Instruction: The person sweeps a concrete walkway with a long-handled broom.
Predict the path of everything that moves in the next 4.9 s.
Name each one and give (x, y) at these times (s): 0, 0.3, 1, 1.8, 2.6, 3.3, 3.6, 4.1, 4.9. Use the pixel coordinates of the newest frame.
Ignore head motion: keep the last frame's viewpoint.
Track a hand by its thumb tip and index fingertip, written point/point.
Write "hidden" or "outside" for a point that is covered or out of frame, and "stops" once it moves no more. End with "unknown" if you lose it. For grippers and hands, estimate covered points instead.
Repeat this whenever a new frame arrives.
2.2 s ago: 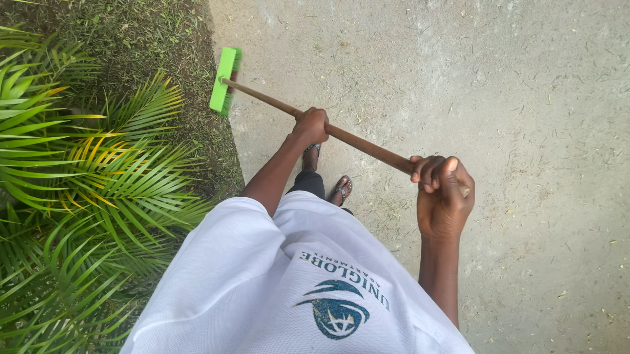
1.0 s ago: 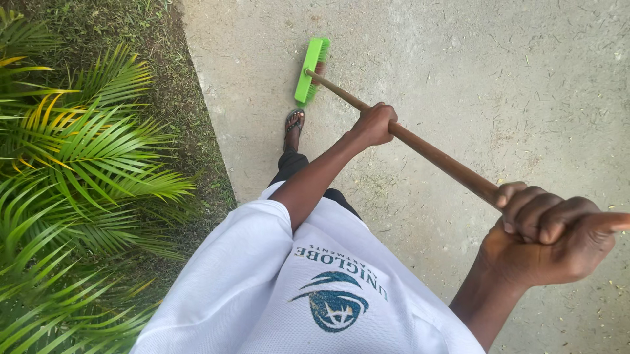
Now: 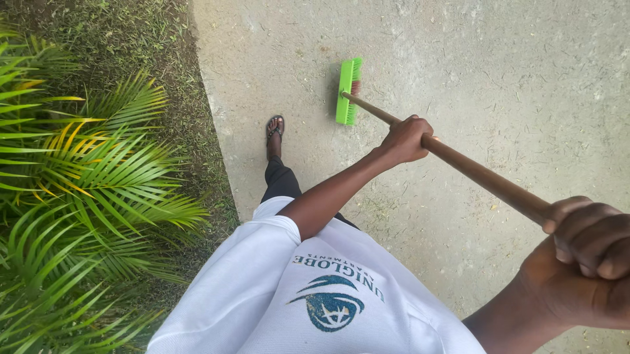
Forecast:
green broom with long wooden handle: (392, 121) (285, 46) (246, 24) (232, 12) (274, 54) (376, 110) (344, 75) (434, 95) (403, 101)
left hand: (422, 146)/(417, 148) (323, 91)/(327, 87) (270, 84)/(280, 83) (257, 69)/(261, 66) (303, 110)/(306, 111) (385, 160)/(389, 157) (350, 117)/(355, 116) (440, 139)/(433, 141) (414, 142)/(410, 144)
right hand: outside/(597, 277) (452, 93)/(402, 130) (284, 119)/(290, 118) (266, 94)/(271, 89) (332, 163)/(338, 149) (441, 232)/(449, 223) (449, 165)/(444, 165) outside/(609, 211) outside/(613, 183)

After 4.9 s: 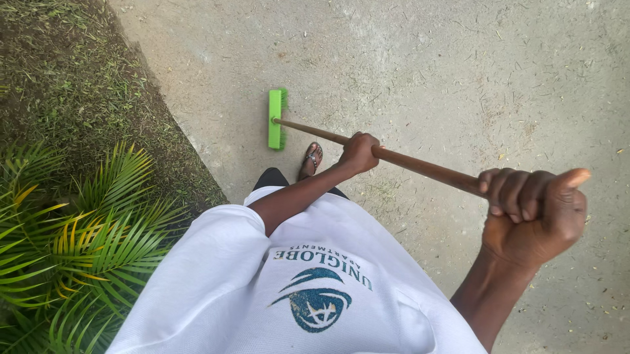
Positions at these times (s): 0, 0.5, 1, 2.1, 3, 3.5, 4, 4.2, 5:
green broom with long wooden handle: (341, 140) (317, 119) (214, 124) (235, 70) (265, 107) (266, 81) (266, 47) (266, 21) outside
left hand: (378, 154)/(374, 157) (368, 127)/(362, 134) (252, 120)/(249, 127) (299, 94)/(297, 97) (321, 132)/(325, 132) (334, 107)/(331, 111) (329, 85)/(334, 80) (342, 73)/(341, 72) outside
right hand: (585, 178)/(530, 225) (603, 191)/(556, 221) (456, 285)/(441, 226) (274, 85)/(303, 142) (401, 133)/(383, 184) (429, 120)/(408, 166) (338, 41)/(319, 101) (189, 9)/(243, 92) outside

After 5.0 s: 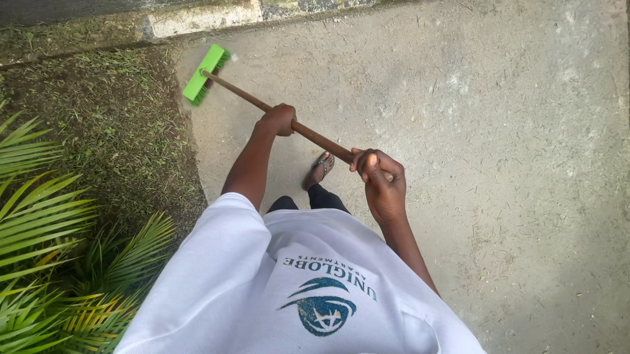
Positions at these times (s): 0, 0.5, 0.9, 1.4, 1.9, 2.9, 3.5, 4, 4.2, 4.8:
green broom with long wooden handle: (268, 108) (414, 100) (323, 65) (332, 52) (363, 36) (452, 21) (432, 68) (410, 82) (352, 74) (455, 206)
left hand: (292, 133)/(292, 129) (421, 138)/(421, 138) (341, 111)/(343, 110) (351, 105)/(355, 102) (379, 101)/(378, 99) (456, 95)/(452, 93) (421, 127)/(427, 124) (408, 145)/(402, 144) (358, 125)/(348, 123) (435, 234)/(436, 235)
right hand: (368, 155)/(364, 179) (595, 138)/(555, 185) (520, 88)/(484, 117) (507, 52)/(484, 89) (604, 38)/(548, 95) outside outside/(597, 119) (605, 194)/(567, 203) (475, 151)/(462, 157) (625, 345)/(590, 344)

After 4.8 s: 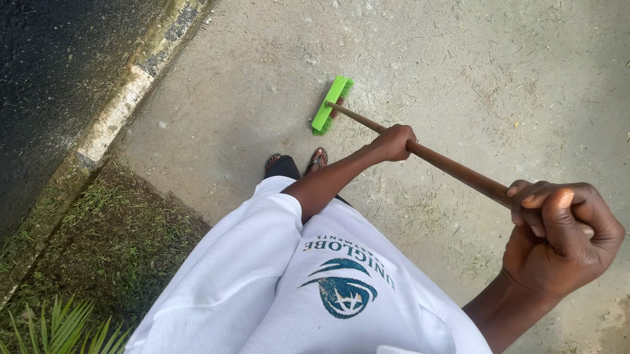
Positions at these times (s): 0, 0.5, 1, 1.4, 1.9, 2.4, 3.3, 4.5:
green broom with long wooden handle: (381, 130) (297, 62) (190, 16) outside outside outside outside outside
left hand: (404, 151)/(407, 151) (349, 77)/(339, 89) (246, 40)/(243, 42) outside outside outside outside outside
right hand: (557, 186)/(531, 203) (544, 75)/(512, 101) outside outside outside outside outside outside

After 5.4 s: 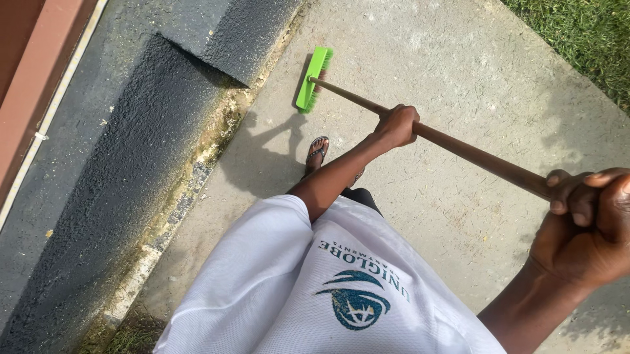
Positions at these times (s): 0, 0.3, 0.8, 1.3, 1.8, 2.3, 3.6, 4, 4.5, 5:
green broom with long wooden handle: (379, 110) (358, 127) (382, 85) (438, 58) (510, 70) outside (416, 56) (418, 73) (431, 25) (431, 65)
left hand: (410, 132)/(409, 133) (399, 133)/(391, 139) (406, 95)/(403, 99) (447, 90)/(440, 93) (498, 116)/(506, 110) (445, 47)/(448, 46) (398, 121)/(408, 118) (409, 150)/(412, 151) (408, 95)/(413, 91) (416, 138)/(420, 140)
right hand: outside/(596, 199) outside/(598, 166) outside/(621, 80) outside outside (520, 111)/(519, 98) (420, 155)/(426, 143) (434, 218)/(432, 209) (422, 129)/(423, 121) (429, 194)/(432, 186)

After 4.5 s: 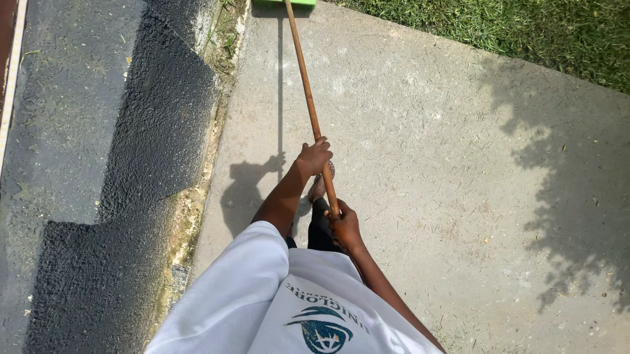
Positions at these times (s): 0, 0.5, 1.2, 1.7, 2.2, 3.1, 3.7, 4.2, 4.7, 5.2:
green broom with long wooden handle: (311, 108) (328, 139) (328, 167) (315, 146) (334, 226) (339, 257) (309, 204) (357, 243) (367, 252) (339, 264)
left hand: (324, 165)/(328, 160) (343, 205)/(348, 206) (349, 235)/(352, 230) (324, 187)/(326, 180) (348, 265)/(351, 261) (354, 288)/(360, 283) (320, 223)/(323, 217) (375, 261)/(379, 256) (379, 254)/(382, 252) (363, 255)/(353, 258)
right hand: (328, 213)/(331, 200) (359, 271)/(365, 257) (380, 309)/(378, 296) (348, 258)/(344, 248) outside outside (427, 340)/outside outside outside outside

